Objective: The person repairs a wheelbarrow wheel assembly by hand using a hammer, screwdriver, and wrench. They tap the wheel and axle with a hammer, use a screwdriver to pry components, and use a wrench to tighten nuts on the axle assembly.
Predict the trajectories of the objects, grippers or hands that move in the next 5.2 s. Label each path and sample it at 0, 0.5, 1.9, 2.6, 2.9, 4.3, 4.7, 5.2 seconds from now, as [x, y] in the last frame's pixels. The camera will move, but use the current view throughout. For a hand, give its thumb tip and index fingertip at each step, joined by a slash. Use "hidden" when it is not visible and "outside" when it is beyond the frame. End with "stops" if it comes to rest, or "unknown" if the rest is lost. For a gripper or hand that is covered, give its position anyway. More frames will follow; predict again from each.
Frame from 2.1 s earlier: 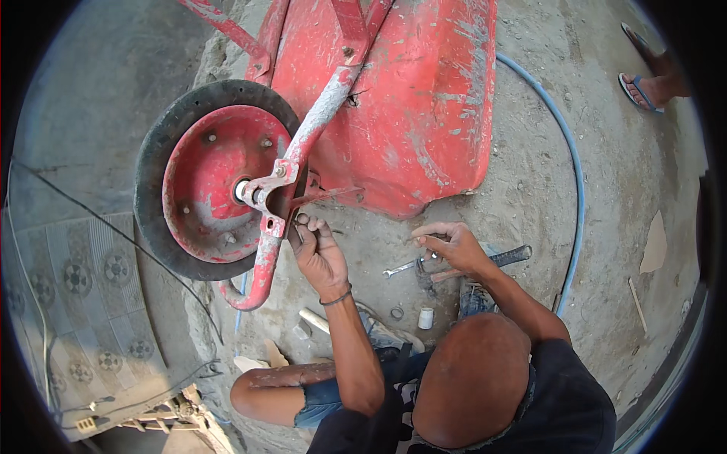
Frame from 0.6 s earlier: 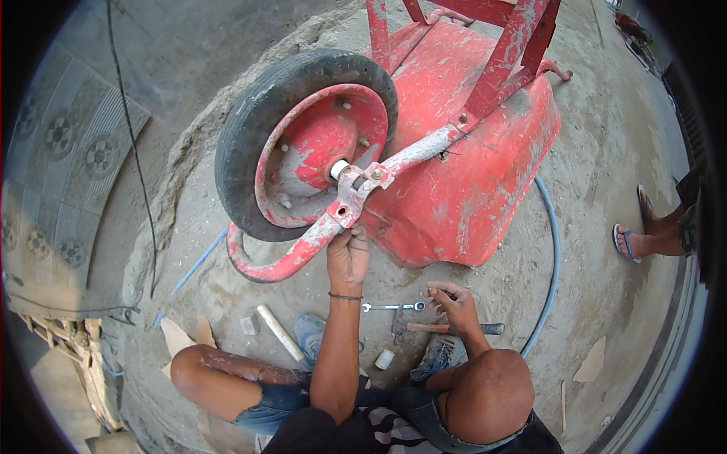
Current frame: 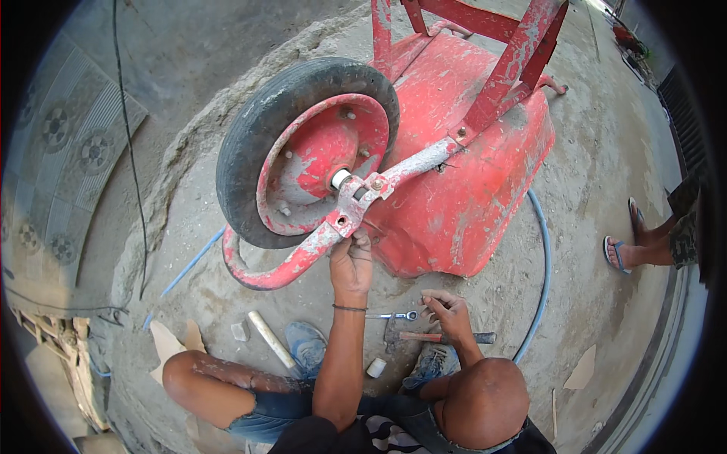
claw hammer with black grip: [434, 337] [434, 337] [434, 337] [434, 337] [434, 336] [392, 271] [418, 278] [398, 286]
left hand: [342, 231]/[347, 217] [341, 233]/[345, 218] [360, 236]/[355, 222] [352, 240]/[343, 224] [362, 244]/[339, 219] [336, 247]/[333, 221] [342, 243]/[337, 229] [349, 237]/[342, 224]

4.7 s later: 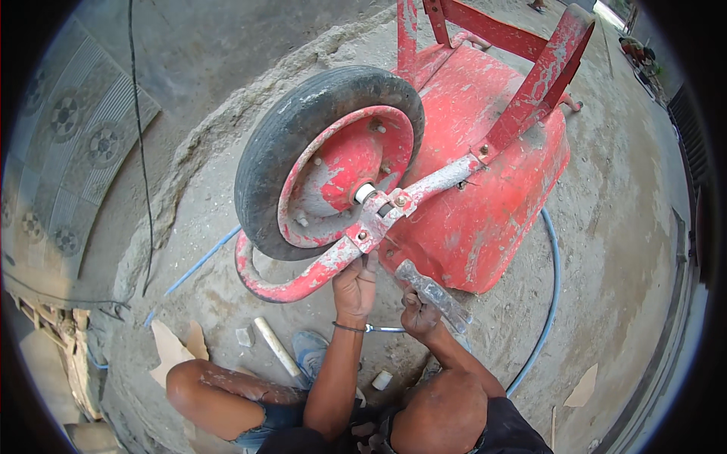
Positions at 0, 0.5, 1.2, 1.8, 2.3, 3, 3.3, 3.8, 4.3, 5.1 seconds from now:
claw hammer with black grip: [429, 295] [405, 303] [427, 297] [335, 245] [404, 293] [415, 300] [436, 293] [331, 241] [339, 232] [421, 360]
left hand: [355, 257]/[350, 242] [361, 251]/[355, 237] [360, 251]/[358, 237] [358, 264]/[361, 240] [354, 276]/[366, 241] [321, 260]/[339, 242] [329, 256]/[346, 240] [351, 261]/[353, 251] [356, 258]/[362, 245] [365, 250]/[361, 238]
right hand: [403, 296]/[405, 291] [394, 296]/[391, 295] [397, 296]/[400, 296] [411, 272]/[405, 238] [434, 299]/[436, 289] [385, 287]/[384, 296] [406, 296]/[407, 300] [395, 263]/[388, 229] [391, 248]/[388, 211] [438, 310]/[440, 310]

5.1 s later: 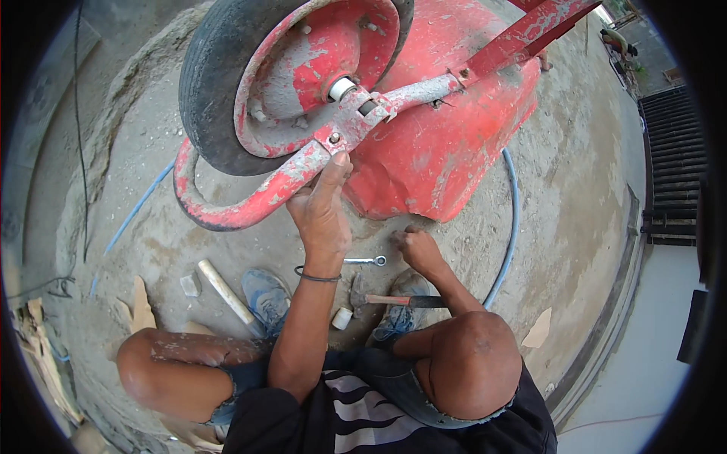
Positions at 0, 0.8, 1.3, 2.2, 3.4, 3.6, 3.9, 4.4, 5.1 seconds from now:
left hand: [337, 163]/[330, 150] [330, 172]/[329, 156] [343, 167]/[340, 151] [348, 168]/[346, 153] [335, 169]/[332, 152] stops
right hand: [400, 240]/[400, 241] [385, 209]/[381, 190] [373, 144]/[355, 133] [366, 135]/[366, 124] [343, 143]/[357, 129] [340, 141]/[354, 126] [344, 141]/[355, 125] [344, 142]/[356, 127] [346, 139]/[351, 121]

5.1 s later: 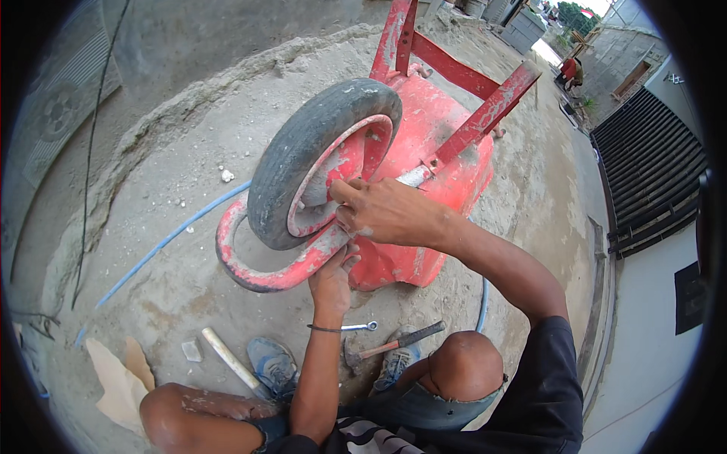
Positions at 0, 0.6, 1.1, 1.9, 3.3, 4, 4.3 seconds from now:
yellow-handled screwdriver: hidden hidden hidden hidden [486, 397] [335, 266] [329, 261]
left hand: [343, 247]/[338, 234] [312, 256]/[309, 247] [288, 308]/[283, 303] [335, 231]/[331, 220] [387, 283]/[381, 269] [312, 247]/[307, 231] [317, 245]/[311, 230]
right hand: [358, 224]/[361, 211] [364, 325]/[362, 320] [345, 328]/[343, 323] [353, 333]/[351, 330] [480, 398]/[489, 395] [341, 277]/[336, 264] [335, 272]/[330, 261]

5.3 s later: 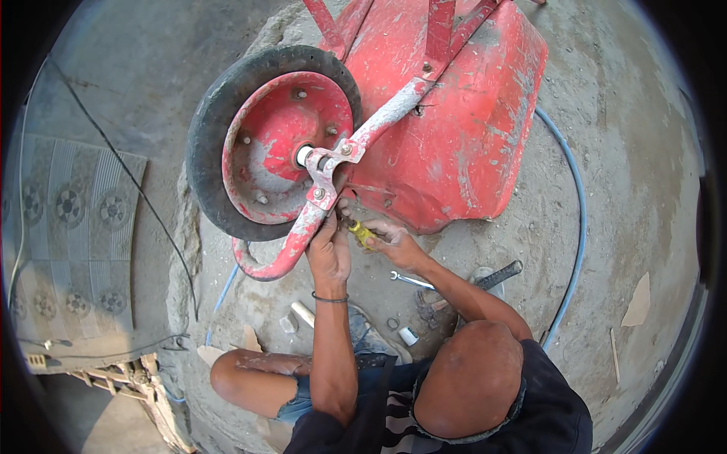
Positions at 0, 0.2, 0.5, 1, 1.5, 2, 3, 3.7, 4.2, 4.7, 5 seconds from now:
silver combination wrench: [415, 281] [415, 281] [415, 281] [415, 281] hidden hidden [408, 278] [426, 281] [429, 286] [416, 131] [348, 213]
yellow-handled screwdriver: [359, 229] [360, 228] [360, 227] [356, 223] [340, 220] [341, 216] [350, 209] hidden hidden hidden [376, 205]
left hand: [329, 213]/[329, 199] [331, 212]/[330, 196] [329, 212]/[329, 196] [330, 211]/[325, 196] [322, 210]/[321, 194] [311, 211]/[312, 196] [358, 196]/[363, 204] [384, 194]/[380, 190] [389, 197]/[385, 192] [393, 200]/[387, 193] [386, 197]/[381, 207]
right hand: [367, 241]/[358, 227] [369, 238]/[362, 225] [366, 235]/[361, 222] [359, 235]/[358, 217] [362, 220]/[358, 217] [359, 205]/[348, 222] [425, 288]/[424, 282] [454, 278]/[449, 271] [449, 281]/[446, 277] [448, 100]/[445, 140] [395, 228]/[363, 191]

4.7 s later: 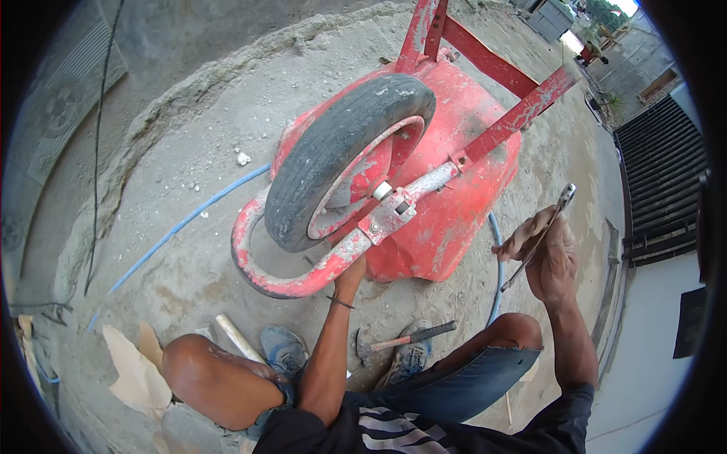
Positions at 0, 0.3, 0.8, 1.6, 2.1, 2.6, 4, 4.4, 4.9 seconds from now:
silver combination wrench: [538, 238] [405, 254] [404, 248] [381, 259] [393, 258] [398, 250] [409, 247] [372, 258] [411, 244]
left hand: [366, 243]/[360, 235] [373, 241]/[363, 248] [380, 241]/[364, 255] [382, 246]/[367, 258] [381, 246]/[368, 257] [379, 244]/[366, 255] [376, 240]/[363, 250] stops
right hand: [546, 227]/[523, 240] [421, 275]/[411, 238] [417, 263]/[411, 248] [382, 281]/[397, 265] [399, 281]/[408, 261] [410, 268]/[411, 249] [433, 272]/[422, 245] [370, 298]/[384, 260] [431, 260]/[426, 249]

